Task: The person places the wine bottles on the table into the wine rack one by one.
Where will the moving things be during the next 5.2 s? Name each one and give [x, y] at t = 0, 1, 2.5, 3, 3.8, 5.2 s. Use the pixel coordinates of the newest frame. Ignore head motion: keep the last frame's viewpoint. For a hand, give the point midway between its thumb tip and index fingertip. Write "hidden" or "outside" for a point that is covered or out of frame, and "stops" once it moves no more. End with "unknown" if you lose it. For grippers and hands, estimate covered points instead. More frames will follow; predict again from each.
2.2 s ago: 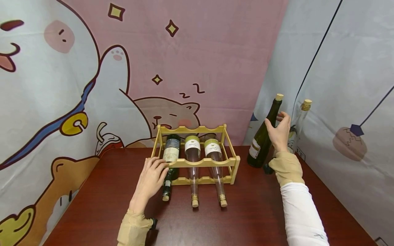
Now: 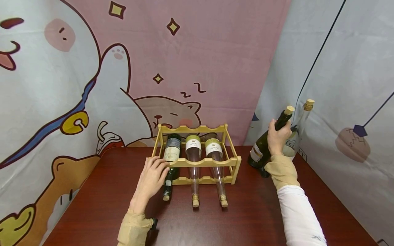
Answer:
tall dark green wine bottle with white and gold label: [265, 142] [272, 141] [279, 154] [272, 161] [255, 167] [238, 170]
left hand: [170, 168] [170, 167] [170, 167] [173, 166] [206, 174] [202, 177]
right hand: [279, 119] [293, 119] [326, 149] [322, 157] [298, 156] [273, 157]

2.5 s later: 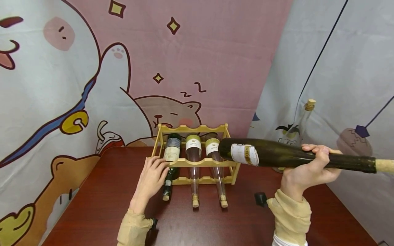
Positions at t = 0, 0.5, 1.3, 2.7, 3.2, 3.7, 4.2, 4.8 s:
tall dark green wine bottle with white and gold label: [280, 155] [272, 162] [256, 168] [238, 171] [234, 168] [227, 164] [222, 164] [223, 168]
left hand: [170, 168] [173, 166] [206, 175] [202, 178] [200, 176] [194, 173] [189, 171] [191, 173]
right hand: [328, 150] [323, 158] [299, 157] [274, 157] [269, 151] [256, 148] [253, 167] [251, 165]

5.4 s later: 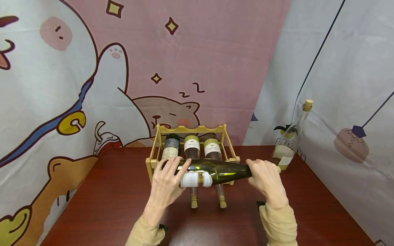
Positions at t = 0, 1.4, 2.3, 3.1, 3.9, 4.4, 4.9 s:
tall dark green wine bottle with white and gold label: [222, 172] [215, 159] [218, 144] [219, 138] [219, 140] [218, 143] [218, 145]
left hand: [190, 172] [172, 158] [179, 167] stops
right hand: [256, 173] [253, 169] [245, 169] [232, 167] [229, 164] [226, 164] [225, 164]

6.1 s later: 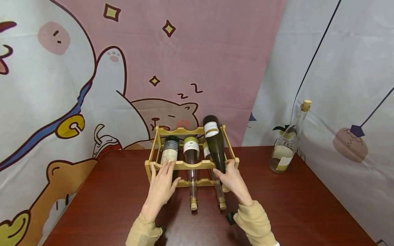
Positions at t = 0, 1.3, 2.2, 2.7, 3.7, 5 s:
right hand: [223, 167] [224, 175] [226, 176] [224, 175] [282, 145] [301, 121]

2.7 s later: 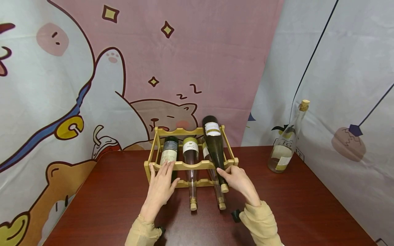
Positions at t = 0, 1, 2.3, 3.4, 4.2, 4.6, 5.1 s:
right hand: [224, 175] [280, 145] [299, 121] [299, 132] [304, 129] [310, 126] [318, 129]

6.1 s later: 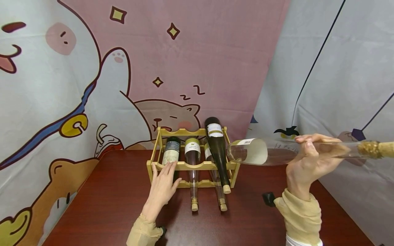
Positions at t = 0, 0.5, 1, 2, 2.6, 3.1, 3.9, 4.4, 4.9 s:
clear glass wine bottle with cork: [289, 152] [278, 154] [263, 158] [247, 173] [241, 176] [239, 178] [232, 175] [218, 168] [216, 173]
left hand: [180, 171] [180, 171] [185, 170] [202, 178] [207, 182] [207, 182] [199, 179] [185, 174] [181, 173]
right hand: [324, 140] [311, 143] [295, 147] [281, 166] [273, 168] [268, 171] [255, 168] [256, 159] [256, 174]

